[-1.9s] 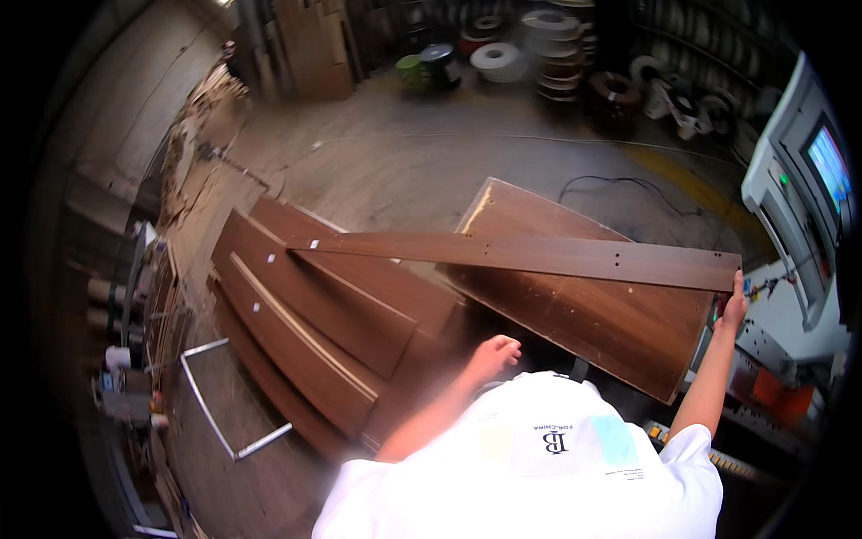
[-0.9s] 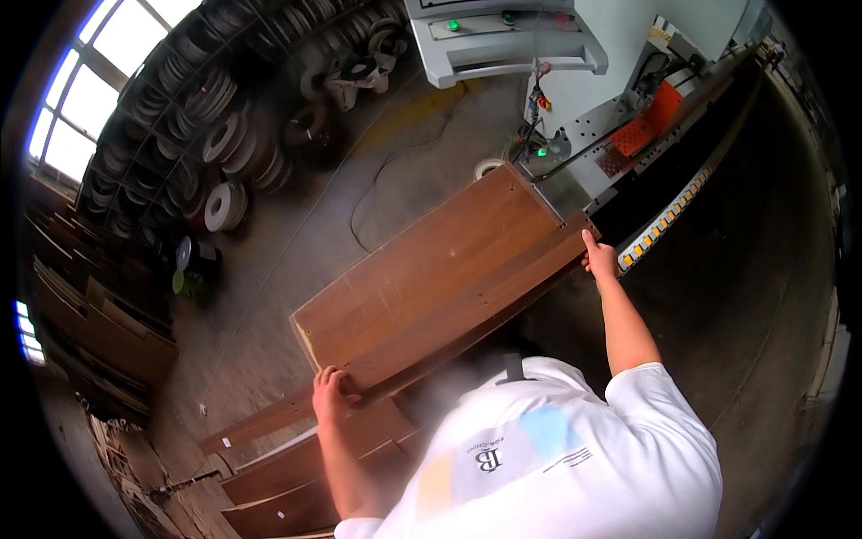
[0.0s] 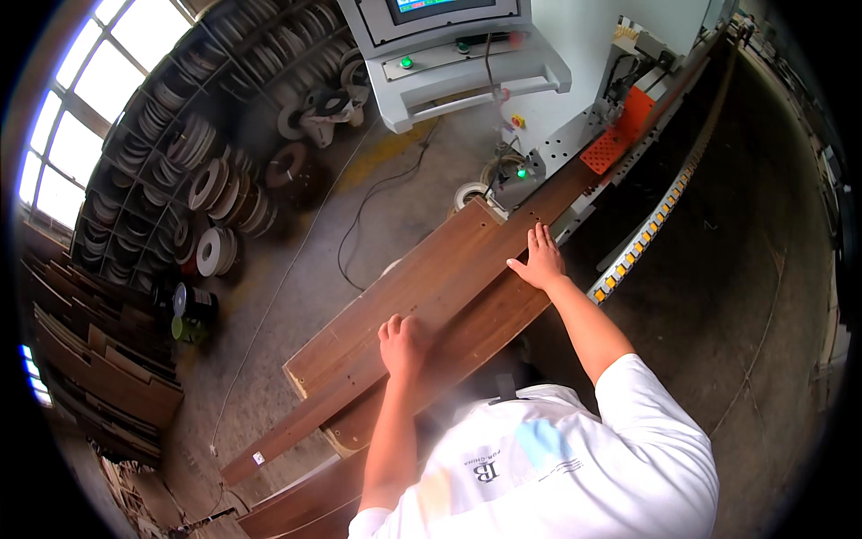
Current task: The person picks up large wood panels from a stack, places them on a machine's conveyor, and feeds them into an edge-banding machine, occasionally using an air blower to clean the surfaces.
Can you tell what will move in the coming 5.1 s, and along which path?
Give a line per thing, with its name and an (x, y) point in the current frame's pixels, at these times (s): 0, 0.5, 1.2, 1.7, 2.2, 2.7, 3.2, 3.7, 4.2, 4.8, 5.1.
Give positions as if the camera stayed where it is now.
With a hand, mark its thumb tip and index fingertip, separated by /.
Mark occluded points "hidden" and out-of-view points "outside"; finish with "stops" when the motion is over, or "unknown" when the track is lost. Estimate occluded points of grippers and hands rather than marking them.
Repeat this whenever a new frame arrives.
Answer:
long narrow brown wood panel: (438, 310) (441, 297) (445, 288) (462, 261) (487, 228) (472, 260) (437, 289) (406, 328) (423, 311) (465, 278) (490, 255)
left hand: (429, 341)/(413, 318) (394, 364)/(374, 340) (366, 386)/(345, 362) (374, 381)/(356, 356) (384, 375)/(366, 351) (426, 336)/(415, 319) (357, 379)/(370, 384) (368, 370)/(381, 373) stops
right hand: (513, 261)/(535, 228) (516, 260)/(538, 223) (504, 255)/(536, 222) (520, 222)/(543, 193) (532, 208)/(549, 181) (554, 195)/(570, 177) (489, 291)/(488, 277) (483, 266)/(493, 280) stops

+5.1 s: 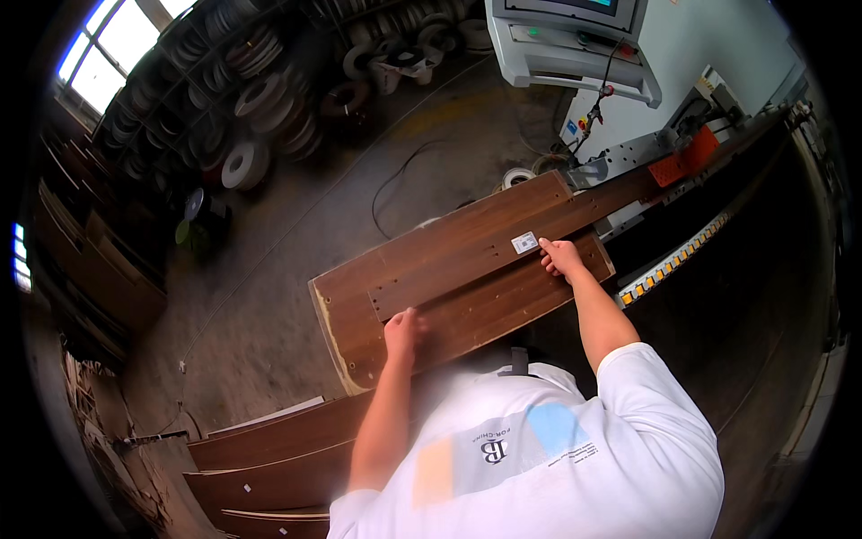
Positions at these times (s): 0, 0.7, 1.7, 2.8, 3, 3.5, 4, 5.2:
long narrow brown wood panel: (572, 216) (622, 194) (670, 176) (718, 160) (718, 160) hidden hidden hidden
left hand: (410, 309)/(417, 314) (401, 308)/(410, 323) (463, 338)/(459, 346) (465, 330)/(451, 341) (471, 331)/(452, 338) (491, 331)/(470, 337) (499, 401)/(495, 405) (487, 376)/(485, 379)
right hand: (541, 240)/(543, 254) (536, 240)/(536, 255) (541, 232)/(539, 247) (559, 233)/(561, 250) (543, 261)/(545, 272) (551, 257)/(551, 266) (594, 78)/(603, 71) (585, 84)/(589, 84)

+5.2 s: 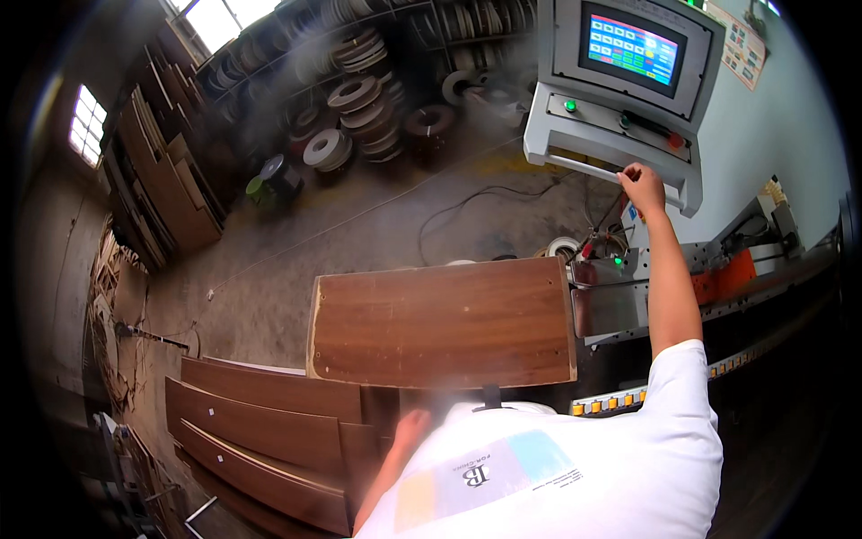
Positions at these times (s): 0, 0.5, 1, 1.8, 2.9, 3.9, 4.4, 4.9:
metal air blow gun: (646, 127) (646, 127) (521, 287) (452, 338) (390, 530) (363, 493) (335, 478) (307, 445)
black air hose: (478, 193) (478, 193) (412, 233) (411, 299) (461, 342) (408, 368) (419, 377) (416, 389)
left hand: (428, 416)/(428, 418) (423, 422)/(424, 424) (460, 344)/(447, 316) (462, 362)/(458, 354) (396, 523)/(411, 524) (361, 497)/(373, 497) (333, 480)/(342, 479) (304, 449)/(310, 448)
right hand: (622, 173)/(629, 174) (626, 152)/(627, 154) (581, 227)/(573, 219) (427, 317)/(424, 323) (415, 347)/(418, 341) (364, 368)/(368, 354) (374, 363)/(381, 351) (381, 364)/(387, 353)

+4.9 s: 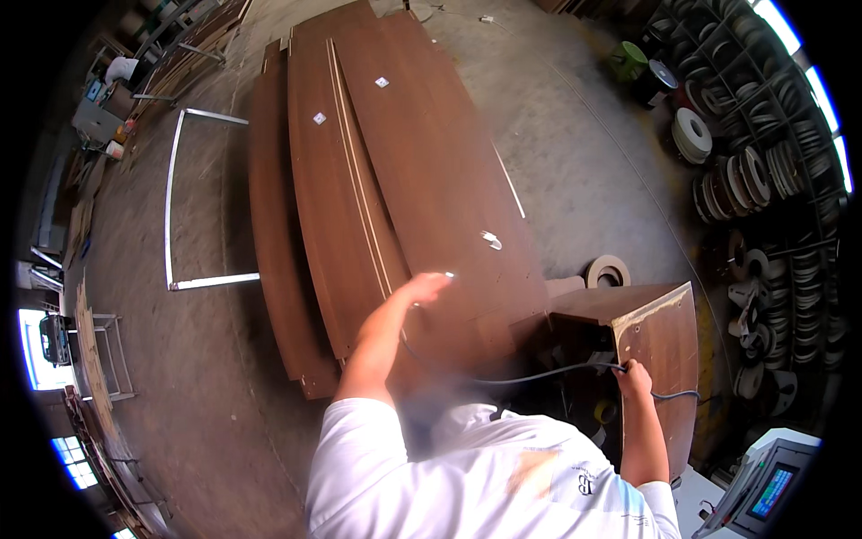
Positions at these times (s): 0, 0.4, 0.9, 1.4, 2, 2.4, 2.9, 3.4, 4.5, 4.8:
metal air blow gun: (448, 276) (380, 194) (359, 134) (391, 165) (446, 257) (412, 270) (379, 299) (350, 352) (501, 410) (432, 417)
black air hose: (559, 371) (528, 349) (514, 310) (539, 338) (546, 366) (590, 360) (549, 336) (529, 378) (561, 416) (556, 411)
left hand: (440, 276)/(439, 275) (381, 192)/(381, 199) (364, 132)/(366, 144) (393, 164)/(394, 175) (438, 253)/(438, 259) (413, 273)/(412, 285) (380, 301)/(390, 313) (357, 347)/(368, 360) (499, 415)/(494, 426) (432, 420)/(435, 428)
right hand: (615, 370)/(624, 370) (614, 374)/(624, 376) (612, 375)/(622, 377) (613, 374)/(623, 377) (615, 372)/(625, 374) (616, 368)/(626, 369) (618, 364)/(628, 365) (617, 358)/(625, 356) (612, 356)/(619, 349) (611, 357)/(621, 348)

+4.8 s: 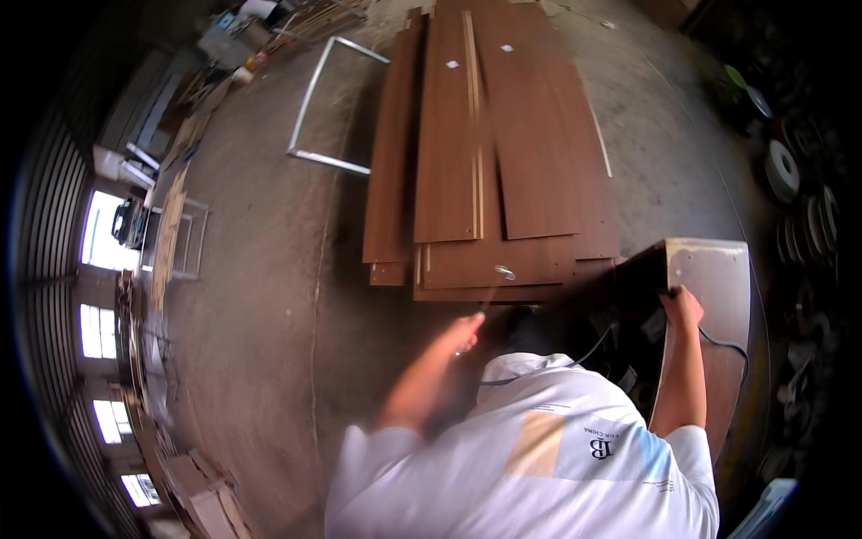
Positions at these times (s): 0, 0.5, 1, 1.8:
metal air blow gun: (481, 314) (487, 281) (468, 214) (463, 87)
black air hose: (599, 341) (587, 311) (581, 306) (556, 251)
left hand: (479, 315)/(478, 329) (479, 279)/(478, 297) (463, 208)/(462, 226) (463, 84)/(470, 97)
right hand: (664, 297)/(675, 295) (671, 305)/(682, 306) (668, 326)/(685, 314) (645, 312)/(683, 318)

